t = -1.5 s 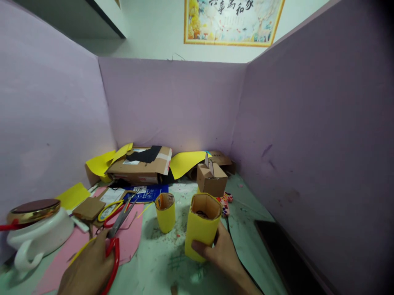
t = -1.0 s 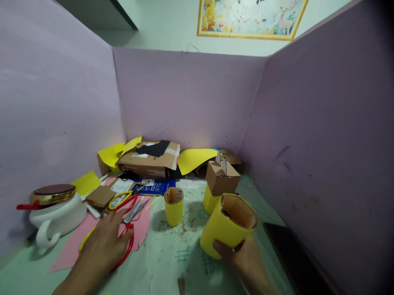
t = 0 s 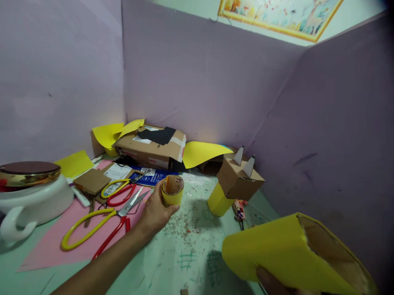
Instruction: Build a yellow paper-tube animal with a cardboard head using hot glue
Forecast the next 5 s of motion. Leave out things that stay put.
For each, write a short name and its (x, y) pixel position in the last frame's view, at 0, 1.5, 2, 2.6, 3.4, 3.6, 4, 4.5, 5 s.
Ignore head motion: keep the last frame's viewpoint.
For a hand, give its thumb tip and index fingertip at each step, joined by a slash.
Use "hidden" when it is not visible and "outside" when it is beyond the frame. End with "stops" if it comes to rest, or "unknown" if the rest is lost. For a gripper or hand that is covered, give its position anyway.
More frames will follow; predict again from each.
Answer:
long yellow paper tube: (289, 256) (259, 241) (238, 213) (150, 163) (162, 168) (176, 164) (190, 168) (196, 170) (197, 170)
short yellow paper tube: (172, 193) (185, 202) (184, 201) (182, 200) (185, 192) (185, 196) stops
left hand: (178, 203)/(170, 180) (173, 201)/(158, 178) unknown
right hand: (255, 257)/(266, 230) (258, 261)/(243, 226) (211, 235)/(196, 189) (169, 218)/(193, 185) (174, 207)/(189, 180) (189, 235)/(198, 202) (260, 191)/(266, 176) (242, 192)/(236, 176) (238, 192)/(235, 176)

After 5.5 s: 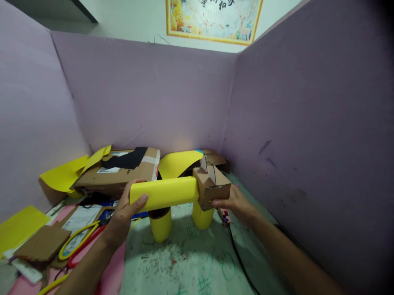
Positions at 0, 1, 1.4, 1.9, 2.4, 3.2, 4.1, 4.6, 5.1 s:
cardboard animal head with ears: (212, 187) (211, 187) (212, 187) (212, 187) (211, 187) (211, 187) (210, 186) (215, 192) (218, 196)
short yellow paper tube: (203, 216) (203, 216) (203, 216) (203, 216) (203, 216) (203, 216) (204, 216) (209, 226) (212, 231)
left hand: (146, 191)/(145, 183) (143, 200)/(133, 179) (142, 227)/(144, 194) (135, 215)/(134, 188) (142, 231)/(144, 198) (148, 230)/(147, 212) (167, 234)/(162, 205) (166, 239)/(161, 214) (151, 254)/(153, 223)
right hand: (211, 204)/(209, 187) (210, 204)/(207, 178) (210, 203)/(206, 180) (212, 205)/(207, 182) (220, 213)/(220, 187) outside (203, 223)/(202, 202) (207, 230)/(205, 203) (208, 235)/(206, 212)

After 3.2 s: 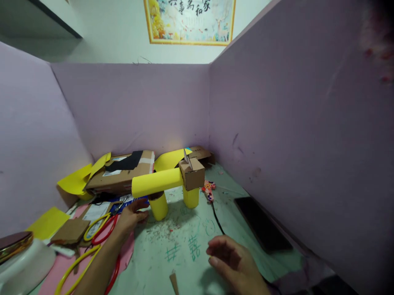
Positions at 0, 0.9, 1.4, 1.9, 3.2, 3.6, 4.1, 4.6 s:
long yellow paper tube: (158, 182) (158, 182) (158, 182) (158, 182) (177, 188) (167, 188) (144, 188) (153, 186)
cardboard animal head with ears: (192, 174) (193, 174) (197, 178) (199, 181) stops
short yellow paper tube: (191, 197) (191, 197) (195, 204) (197, 207) stops
left hand: (149, 212)/(148, 201) (164, 213)/(159, 195) (164, 217)/(159, 202) (153, 224)/(153, 206) (168, 163)/(165, 164) unknown
right hand: (210, 256)/(210, 248) (190, 202)/(189, 188) (193, 206)/(192, 189) (194, 209)/(192, 194) (215, 200)/(209, 173) (214, 201)/(212, 176) (201, 198)/(199, 175) (200, 197)/(200, 174)

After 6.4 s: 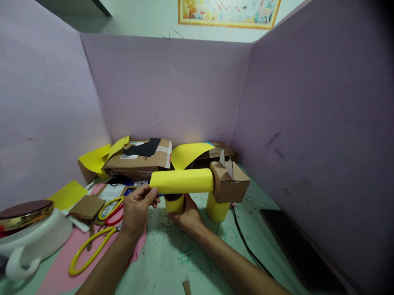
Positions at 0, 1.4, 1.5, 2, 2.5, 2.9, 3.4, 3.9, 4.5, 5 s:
short yellow paper tube: (175, 205) (173, 215) stops
left hand: (159, 189)/(157, 190) (160, 198)/(158, 196) (161, 198)/(159, 198) (164, 199)/(160, 201) (163, 205)/(161, 207) (163, 202)/(162, 203) (162, 201)/(161, 209) (162, 201)/(161, 208) (163, 202)/(163, 199) (161, 199)/(161, 195)
right hand: (165, 216)/(173, 193) (249, 206)/(258, 201) (247, 195)/(248, 176) (225, 198)/(221, 177) (226, 197)/(221, 180) (226, 198)/(222, 182) (226, 200)/(222, 189) (226, 199)/(221, 186) (226, 200)/(221, 184) (235, 198)/(230, 175)

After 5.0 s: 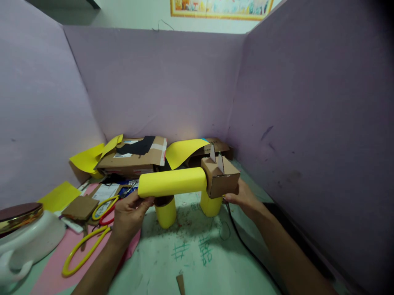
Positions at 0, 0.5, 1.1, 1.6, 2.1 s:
long yellow paper tube: (172, 182) (164, 176) stops
short yellow paper tube: (166, 211) (165, 209) (177, 207) stops
left hand: (153, 197)/(154, 193) (145, 194)/(144, 197) (144, 194)/(144, 197) (147, 196)/(146, 200) (148, 197)/(147, 200)
right hand: (226, 193)/(223, 171) (158, 230)/(175, 187) (171, 217)/(179, 186) (239, 200)/(251, 185) (218, 198)/(212, 173)

